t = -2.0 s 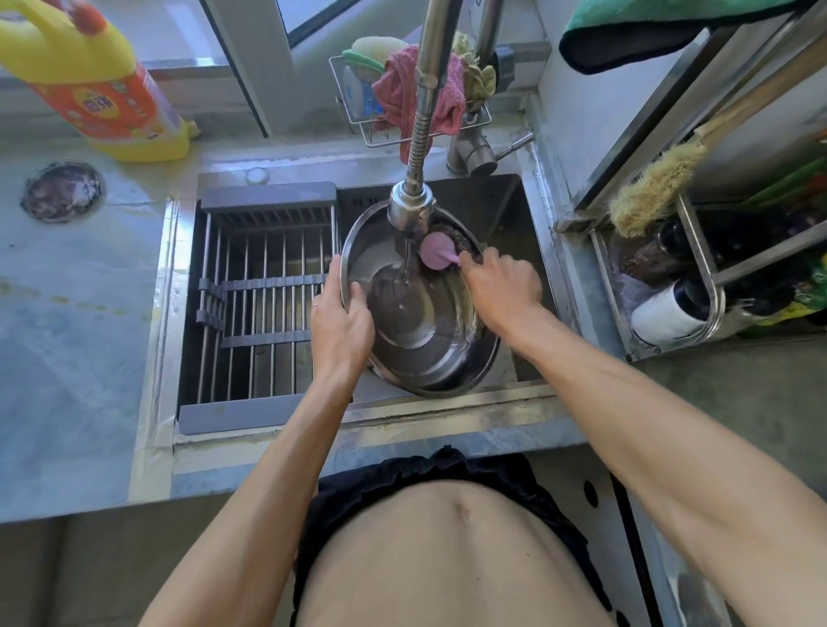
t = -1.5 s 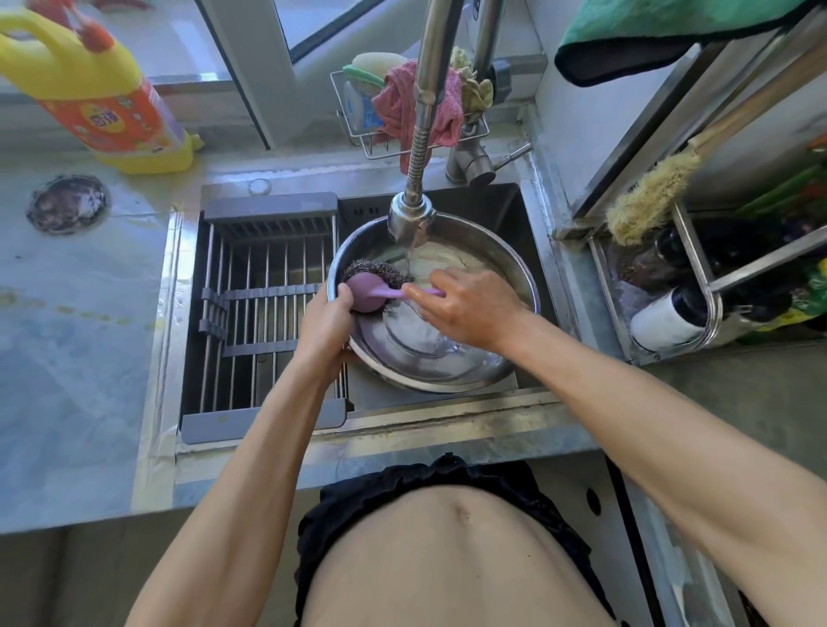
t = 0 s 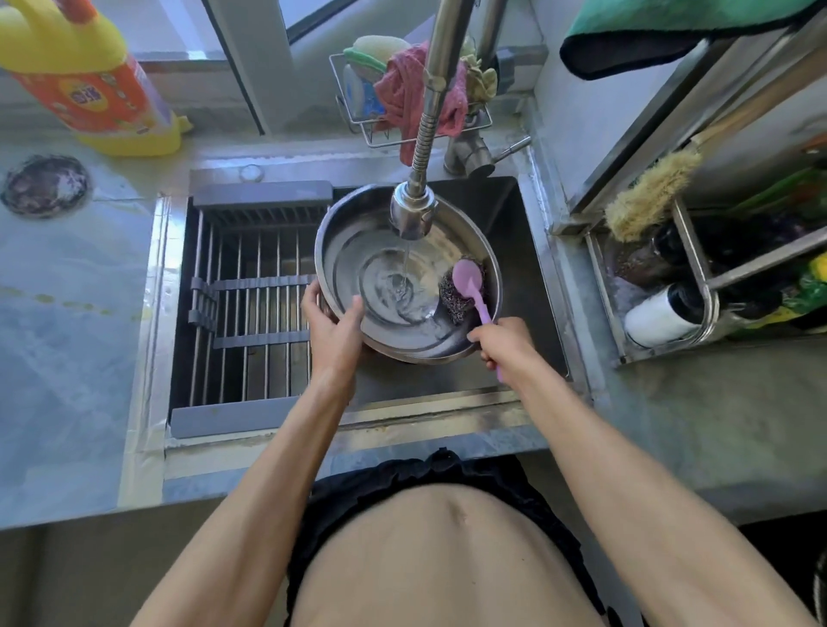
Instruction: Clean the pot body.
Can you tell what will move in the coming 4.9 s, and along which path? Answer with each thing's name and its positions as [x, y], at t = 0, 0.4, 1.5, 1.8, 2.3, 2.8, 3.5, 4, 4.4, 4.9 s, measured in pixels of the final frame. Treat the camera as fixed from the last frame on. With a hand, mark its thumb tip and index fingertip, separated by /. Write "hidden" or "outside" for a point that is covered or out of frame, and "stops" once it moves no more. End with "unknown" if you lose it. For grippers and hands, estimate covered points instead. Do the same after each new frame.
stainless steel pot lid with black knob: [407, 273] [418, 267] [399, 247] [398, 259] [404, 255] [399, 266] [417, 279] [415, 278] [438, 277] [427, 267]
purple-handled steel wool scrubber: [468, 286] [480, 255] [391, 319] [433, 297] [422, 311] [388, 334] [426, 269] [441, 242] [382, 258] [395, 247]
left hand: [359, 298]/[326, 279] [348, 261]/[352, 259] [357, 300]/[346, 273] [353, 306]/[351, 276] [361, 303]/[356, 286] [354, 336]/[350, 296] [358, 331]/[347, 291] [360, 325]/[338, 277] [380, 321]/[350, 269] [373, 310]/[335, 253]
right hand: [470, 339]/[479, 337] [496, 316]/[507, 317] [417, 336]/[410, 331] [464, 313]/[454, 308] [451, 326]/[443, 319] [425, 352]/[399, 338] [465, 298]/[440, 276] [480, 265]/[457, 247] [426, 288]/[394, 261] [443, 275]/[408, 248]

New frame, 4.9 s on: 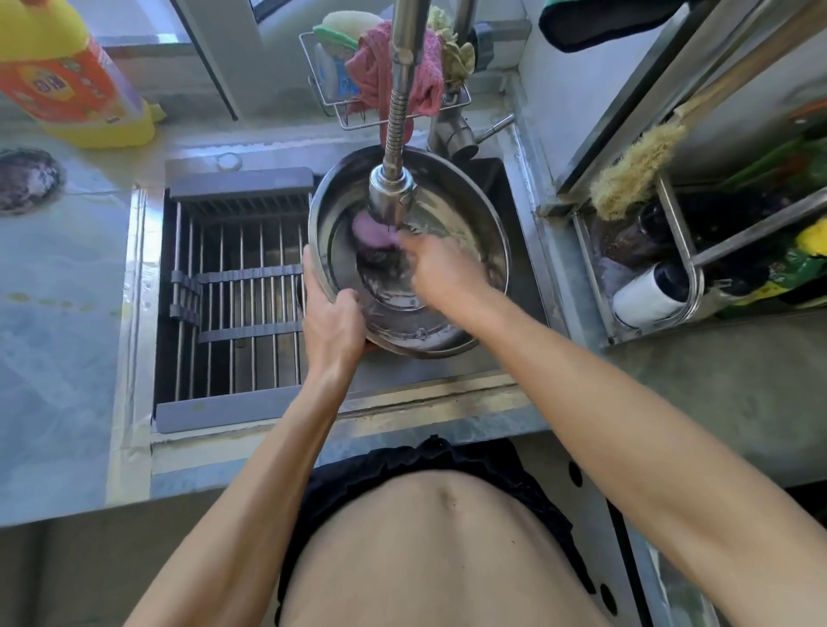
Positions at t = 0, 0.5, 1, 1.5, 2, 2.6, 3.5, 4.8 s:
stainless steel pot lid with black knob: [408, 252] [401, 248] [409, 253] [369, 242] [373, 250] [393, 237] [382, 242] [369, 242]
purple-handled steel wool scrubber: [376, 233] [381, 234] [376, 210] [404, 316] [405, 320] [462, 252] [385, 314] [413, 284]
left hand: [354, 298]/[314, 241] [349, 299]/[300, 245] [349, 302]/[308, 243] [317, 294]/[270, 238] [325, 310]/[277, 256] [329, 268]/[320, 250] [346, 299]/[325, 278] [345, 321]/[328, 295]
right hand: [425, 260]/[389, 234] [427, 266]/[395, 237] [420, 232]/[399, 219] [442, 316]/[430, 310] [439, 321]/[429, 313] [452, 320]/[460, 314] [415, 326]/[404, 315] [427, 309]/[443, 316]

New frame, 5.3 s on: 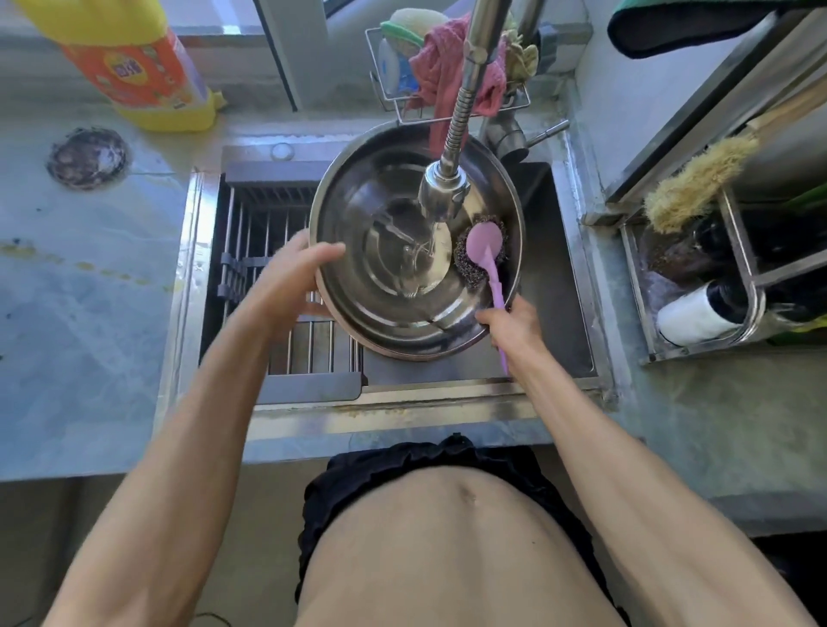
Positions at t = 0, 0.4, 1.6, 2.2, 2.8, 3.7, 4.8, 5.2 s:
stainless steel pot lid with black knob: [417, 240] [416, 255] [422, 251] [418, 242] [416, 270] [418, 251] [432, 246] [429, 237]
purple-handled steel wool scrubber: [483, 251] [466, 269] [436, 311] [469, 277] [484, 254] [451, 282] [447, 299] [488, 259]
left hand: [342, 253]/[345, 250] [349, 295]/[358, 266] [389, 316]/[380, 292] [393, 334]/[375, 291] [343, 272]/[355, 252] [382, 300]/[375, 290] [401, 297]/[390, 279] [407, 327]/[382, 292]
right hand: [479, 315]/[485, 306] [502, 308]/[493, 282] [461, 326]/[460, 315] [468, 321]/[482, 329] [495, 319]/[495, 314] [479, 305]/[473, 289] [478, 312]/[471, 301] [471, 319]/[484, 319]

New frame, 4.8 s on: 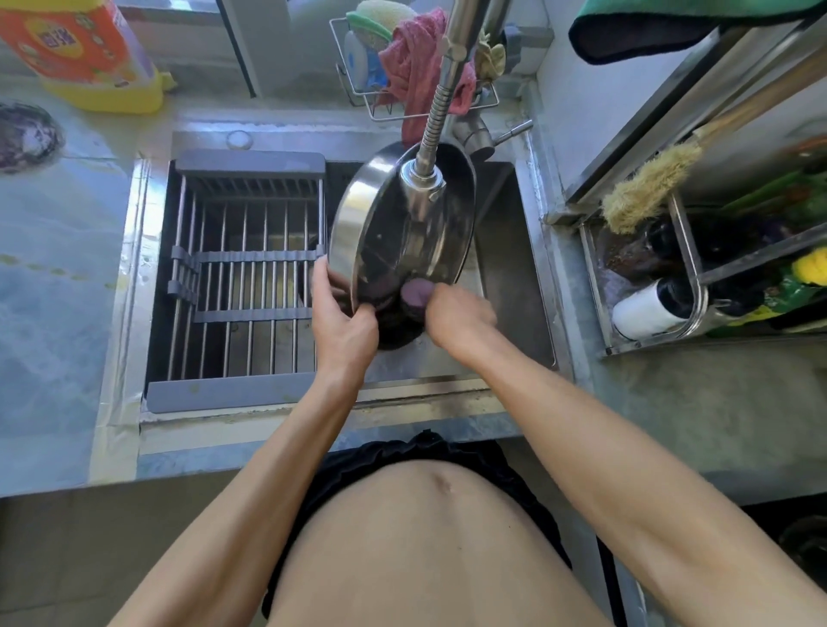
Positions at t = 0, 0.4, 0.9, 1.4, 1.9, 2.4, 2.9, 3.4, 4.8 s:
stainless steel pot lid with black knob: [402, 242] [398, 232] [389, 265] [398, 236] [404, 238] [398, 239] [410, 229] [410, 251] [399, 246]
purple-handled steel wool scrubber: [416, 296] [456, 256] [447, 253] [386, 320] [421, 291] [432, 273] [461, 272] [476, 246] [417, 309]
left hand: [370, 293]/[358, 276] [377, 324]/[350, 288] [308, 256]/[330, 227] [354, 293]/[342, 233] [368, 294]/[340, 234] [365, 290]/[337, 248] [377, 318]/[350, 265] [328, 255]/[340, 233] [366, 304]/[331, 270]
right hand: [447, 308]/[440, 298] [440, 316]/[453, 316] [460, 298]/[469, 302] [416, 335]/[410, 330] [443, 313]/[441, 299] [454, 302]/[451, 287] [443, 319]/[459, 321] [478, 315]/[497, 293] [445, 322]/[437, 314]

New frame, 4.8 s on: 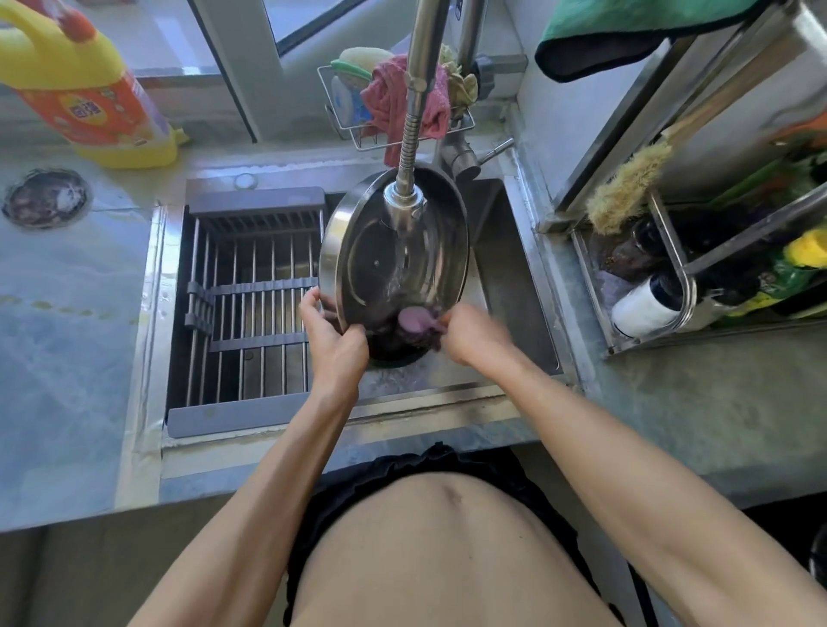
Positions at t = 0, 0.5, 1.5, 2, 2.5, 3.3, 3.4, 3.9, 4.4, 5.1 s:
stainless steel pot lid with black knob: [394, 264] [405, 272] [407, 282] [417, 255] [427, 299] [427, 299] [424, 289] [444, 305] [448, 277] [422, 300]
purple-handled steel wool scrubber: [417, 323] [467, 269] [461, 283] [483, 234] [486, 263] [484, 296] [483, 287] [519, 248] [531, 197] [511, 226]
left hand: [366, 320]/[331, 291] [356, 323]/[358, 315] [367, 279]/[356, 268] [359, 335]/[347, 295] [366, 301]/[366, 303] [385, 256]/[381, 260] [378, 259]/[381, 251] [431, 299]/[413, 275] [425, 270]/[411, 292] [352, 268]/[376, 279]
right hand: [445, 334]/[437, 326] [489, 302]/[514, 295] [478, 343]/[483, 336] [501, 301]/[513, 296] [511, 300]/[520, 303] [499, 338]/[494, 339] [495, 333]/[490, 332] [516, 307]/[512, 300] [531, 232]/[529, 250] [522, 255]/[525, 274]

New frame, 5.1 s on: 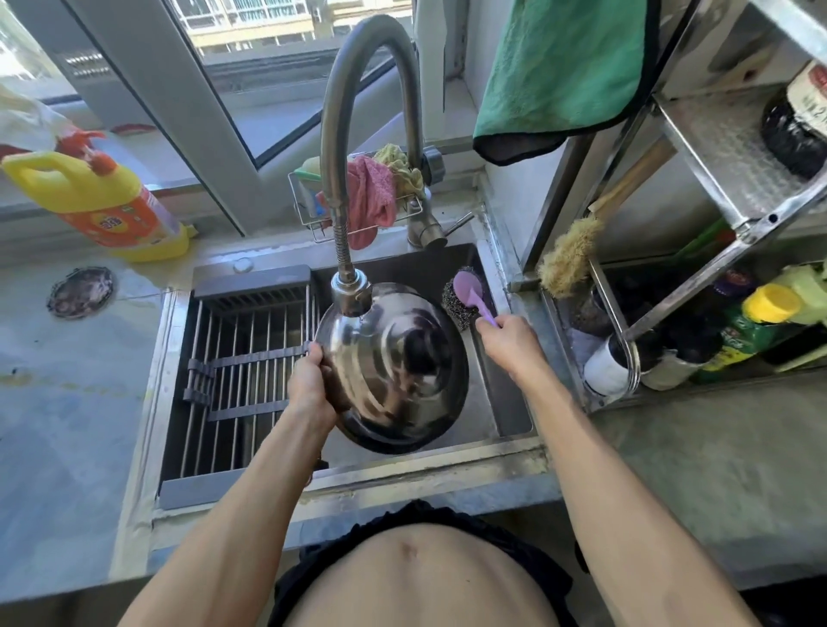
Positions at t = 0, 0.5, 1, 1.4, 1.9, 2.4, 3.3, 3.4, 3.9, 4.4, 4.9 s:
stainless steel pot lid with black knob: [392, 367] [374, 347] [378, 350] [384, 366] [390, 357] [386, 370] [390, 352] [387, 347] [382, 336] [379, 338] [383, 359]
purple-handled steel wool scrubber: [468, 295] [466, 298] [468, 322] [467, 323] [462, 319] [451, 324] [475, 338] [471, 340] [445, 361] [443, 361] [454, 311]
left hand: [323, 343]/[346, 351] [290, 366]/[317, 352] [309, 326]/[333, 340] [342, 326]/[342, 364] [335, 315]/[353, 336] [345, 317]/[360, 332] [331, 362]/[349, 374] [328, 360]/[349, 372] [323, 357]/[341, 366] [318, 348]/[335, 358] [318, 346]/[334, 357]
right hand: [481, 320]/[485, 339] [481, 309]/[491, 324] [481, 334]/[489, 344] [480, 341]/[485, 347] [452, 335]/[466, 355] [437, 352]/[447, 362] [438, 337]/[441, 347] [437, 336]/[442, 343] [436, 333]/[423, 346] [433, 329]/[424, 346] [414, 353]/[429, 348]

